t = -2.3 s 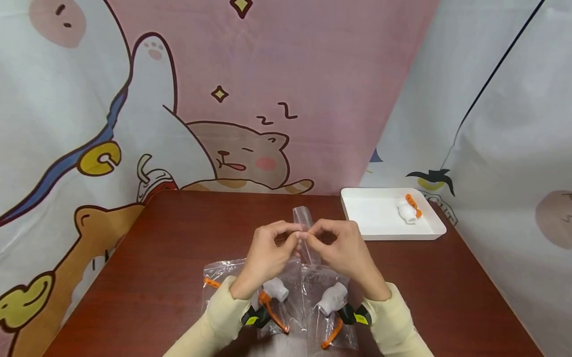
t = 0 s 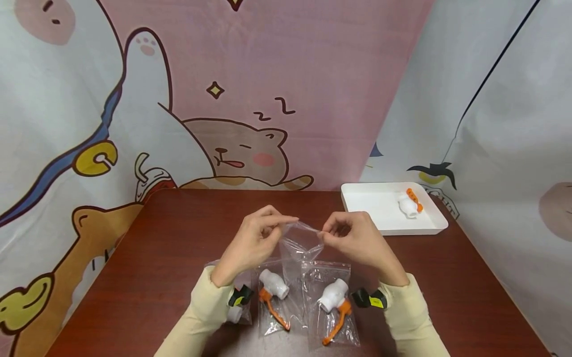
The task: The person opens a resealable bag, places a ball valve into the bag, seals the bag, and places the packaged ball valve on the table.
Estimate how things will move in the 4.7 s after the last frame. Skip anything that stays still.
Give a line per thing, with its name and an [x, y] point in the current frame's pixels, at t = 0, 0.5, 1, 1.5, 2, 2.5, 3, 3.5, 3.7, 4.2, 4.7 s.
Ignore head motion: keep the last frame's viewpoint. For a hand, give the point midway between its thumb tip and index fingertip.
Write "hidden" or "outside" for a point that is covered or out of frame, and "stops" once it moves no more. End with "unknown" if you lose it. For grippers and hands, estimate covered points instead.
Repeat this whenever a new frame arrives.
clear resealable plastic bag: [300, 254] [296, 253] [293, 252] [288, 251] stops
left hand: [295, 224] [296, 224] [289, 223] [284, 220] stops
right hand: [329, 239] [325, 242] [325, 234] [354, 205] [379, 201] [402, 198] [412, 206] [416, 205] [416, 205] [416, 205] [416, 197]

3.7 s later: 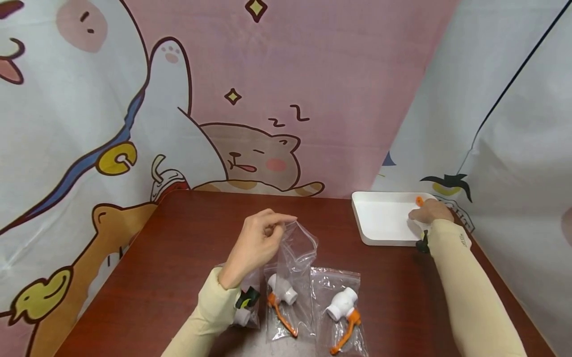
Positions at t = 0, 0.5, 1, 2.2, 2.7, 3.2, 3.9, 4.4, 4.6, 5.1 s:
clear resealable plastic bag: [296, 254] [295, 254] [296, 255] [296, 256] [296, 256] [297, 257] [303, 267] [304, 273] stops
white ball valve with orange handle: [419, 209] [421, 208] [421, 208] [392, 208] [368, 214] [346, 226] [317, 245] [310, 253] [307, 255] [305, 256]
left hand: [293, 224] [294, 224] [294, 225] [295, 226] [295, 226] [297, 227] [303, 231] stops
right hand: [429, 215] [429, 215] [429, 207] [401, 199] [375, 204] [354, 216] [318, 241] [309, 249] [307, 250] [306, 253]

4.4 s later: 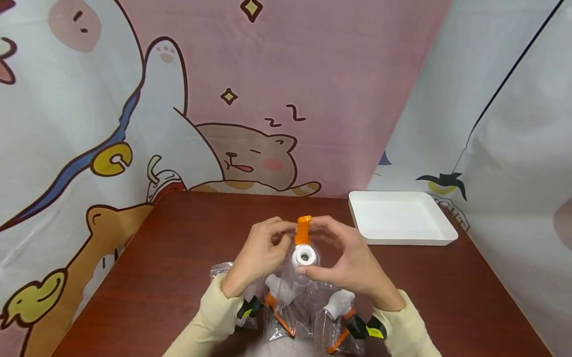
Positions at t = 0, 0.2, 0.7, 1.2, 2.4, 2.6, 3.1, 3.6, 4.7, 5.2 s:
clear resealable plastic bag: [301, 273] [300, 274] [300, 275] [300, 271] [296, 256] [294, 256] [303, 260] [318, 264] [313, 252] [312, 252]
white ball valve with orange handle: [305, 253] [303, 254] [303, 255] [303, 251] [294, 257] [290, 256] [308, 270] [321, 267] [305, 259] [309, 257]
left hand: [303, 233] [302, 234] [303, 234] [303, 232] [293, 221] [291, 221] [287, 231] [296, 247] [294, 231] [292, 234]
right hand: [305, 249] [304, 250] [302, 253] [305, 249] [307, 258] [303, 263] [319, 249] [336, 242] [346, 238] [342, 236]

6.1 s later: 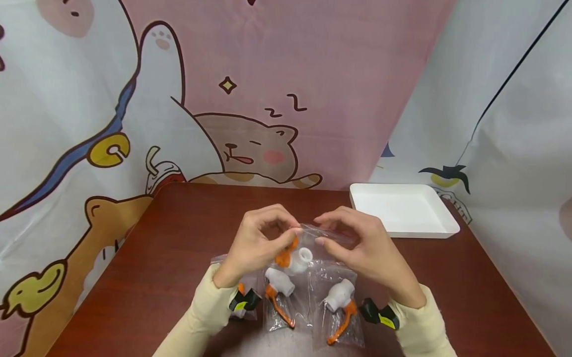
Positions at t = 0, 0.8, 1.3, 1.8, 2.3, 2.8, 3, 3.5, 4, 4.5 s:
clear resealable plastic bag: [306, 255] [311, 263] [314, 263] [311, 262] [313, 262] [312, 261] [312, 257] [311, 256] [308, 251] [310, 247]
white ball valve with orange handle: [299, 260] [310, 265] [313, 265] [306, 264] [309, 263] [307, 263] [305, 260] [304, 261] [300, 256] [300, 251]
left hand: [308, 233] [315, 241] [316, 242] [313, 239] [316, 241] [314, 239] [313, 236] [311, 235] [307, 231] [303, 227]
right hand: [324, 234] [318, 242] [323, 243] [326, 242] [323, 243] [325, 240] [329, 238] [333, 238] [340, 235] [349, 232]

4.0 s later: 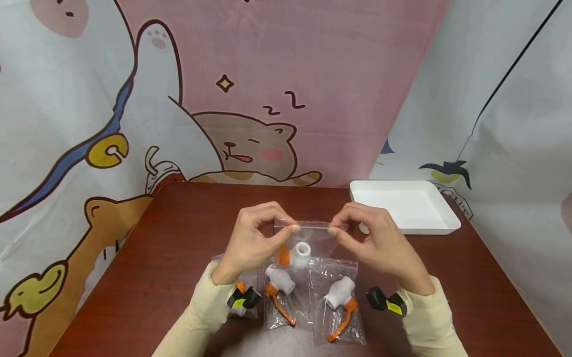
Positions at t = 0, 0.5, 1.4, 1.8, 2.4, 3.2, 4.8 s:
clear resealable plastic bag: [307, 250] [309, 246] [304, 256] [308, 264] [309, 257] [309, 240] [397, 295]
white ball valve with orange handle: [299, 255] [299, 250] [295, 259] [306, 265] [302, 260] [300, 249] [393, 312]
left hand: [305, 230] [302, 225] [305, 229] [316, 238] [306, 230] [291, 216] [374, 257]
right hand: [338, 233] [348, 230] [330, 238] [317, 244] [328, 240] [347, 222] [414, 264]

